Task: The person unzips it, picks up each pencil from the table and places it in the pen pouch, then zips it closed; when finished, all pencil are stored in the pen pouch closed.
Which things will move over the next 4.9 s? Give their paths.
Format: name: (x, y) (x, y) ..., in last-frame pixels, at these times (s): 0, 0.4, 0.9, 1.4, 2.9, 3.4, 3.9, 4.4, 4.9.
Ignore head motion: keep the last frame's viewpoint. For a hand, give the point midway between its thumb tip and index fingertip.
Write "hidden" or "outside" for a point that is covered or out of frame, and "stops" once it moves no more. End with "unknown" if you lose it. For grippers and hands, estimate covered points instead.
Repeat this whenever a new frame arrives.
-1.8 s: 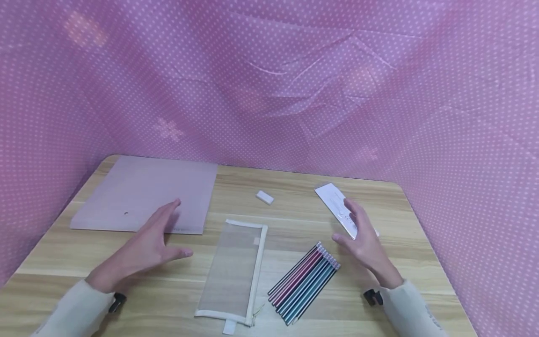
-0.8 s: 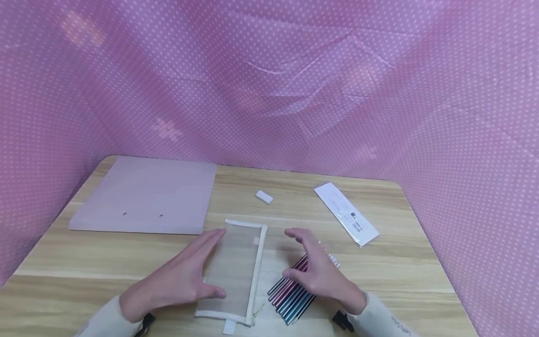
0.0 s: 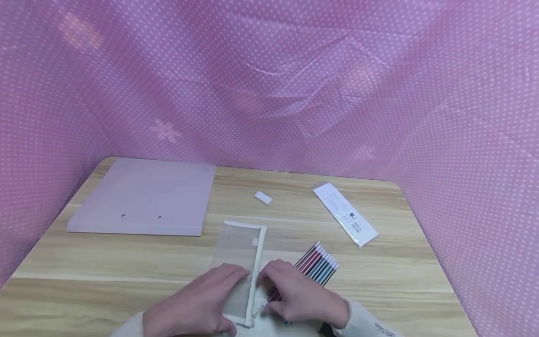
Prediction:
mesh zipper pen pouch: (234, 261) (234, 261) (231, 270) (231, 265) (251, 223) stops
left hand: (240, 299) (234, 309) (233, 314) (238, 313) (246, 244) (249, 238) stops
right hand: (257, 296) (256, 308) (256, 310) (250, 304) (256, 235) (259, 229) (261, 229) (263, 227) (267, 221)

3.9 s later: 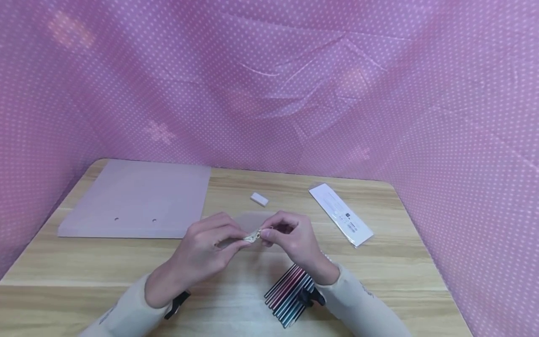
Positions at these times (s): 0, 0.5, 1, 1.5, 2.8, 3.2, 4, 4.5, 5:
mesh zipper pen pouch: (251, 224) (252, 224) (252, 225) (254, 224) (260, 222) (261, 219) stops
right hand: (258, 230) (260, 228) (264, 222) (271, 218) (284, 212) (290, 206) (298, 199) stops

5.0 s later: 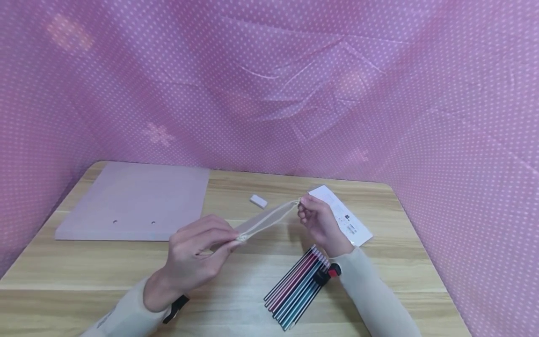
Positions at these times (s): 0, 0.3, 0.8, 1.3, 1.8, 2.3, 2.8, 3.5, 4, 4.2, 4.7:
mesh zipper pen pouch: (263, 221) (262, 222) (265, 225) (264, 236) (259, 242) (252, 241) (250, 240) (248, 244) (246, 250) stops
left hand: (237, 240) (240, 242) (249, 253) (263, 271) (267, 243) (250, 224) (235, 215) (243, 223) stops
right hand: (298, 201) (292, 204) (285, 208) (274, 225) (271, 227) (265, 227) (272, 229) (268, 237) (268, 236) (271, 234) (284, 244)

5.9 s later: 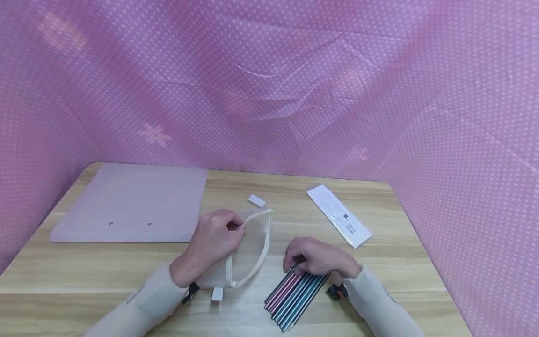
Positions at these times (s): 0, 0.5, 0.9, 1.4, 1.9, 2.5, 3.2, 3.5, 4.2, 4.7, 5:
dark striped pencil: (290, 272) (291, 274) (291, 272) (295, 255) (291, 249) (272, 248) (261, 245) (257, 245) (254, 248) (250, 253) hidden
left hand: (239, 226) (240, 226) (240, 226) (240, 226) (240, 227) (242, 227) (250, 235) (252, 236) (254, 237) (253, 235) (247, 232)
right hand: (287, 270) (288, 271) (287, 269) (287, 256) (283, 247) (264, 241) (255, 236) (253, 237) (250, 241) stops

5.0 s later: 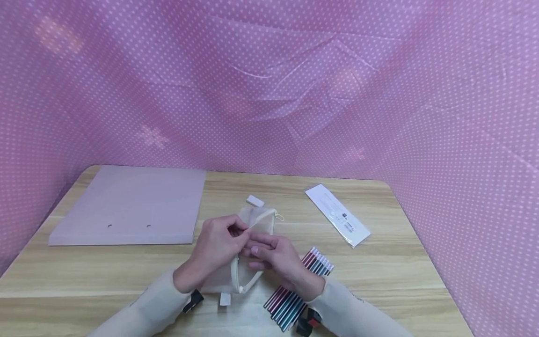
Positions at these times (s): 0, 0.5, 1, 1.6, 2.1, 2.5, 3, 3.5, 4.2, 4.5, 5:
red striped pencil: (282, 286) (282, 286) (282, 286) (282, 286) (282, 286) (282, 286) (295, 275) (296, 276) (298, 279) (297, 279) (298, 268)
right hand: (245, 242) (248, 240) (267, 233) (293, 228) (286, 263) (286, 275) (287, 276) (289, 276) (287, 277) (285, 276) (284, 270)

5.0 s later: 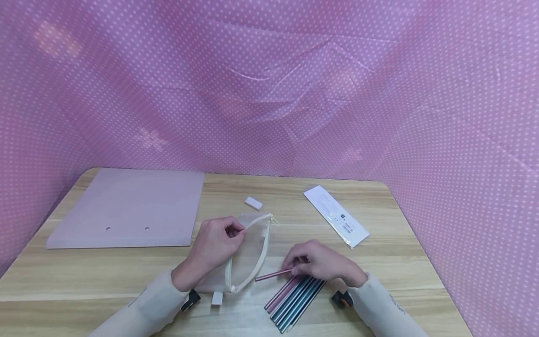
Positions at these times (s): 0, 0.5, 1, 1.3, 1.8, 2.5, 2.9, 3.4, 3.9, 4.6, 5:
red striped pencil: (293, 269) (290, 262) (286, 259) (278, 257) (270, 253) (260, 253) (259, 254) (255, 256) (249, 262) (241, 256) (239, 251)
left hand: (241, 233) (241, 233) (242, 233) (243, 233) (247, 237) (251, 242) (252, 243) (256, 245) (252, 241) (244, 232) (242, 228)
right hand: (283, 271) (280, 260) (275, 254) (269, 251) (263, 242) (253, 239) (253, 243) (251, 252) (251, 251) (254, 246) (271, 234)

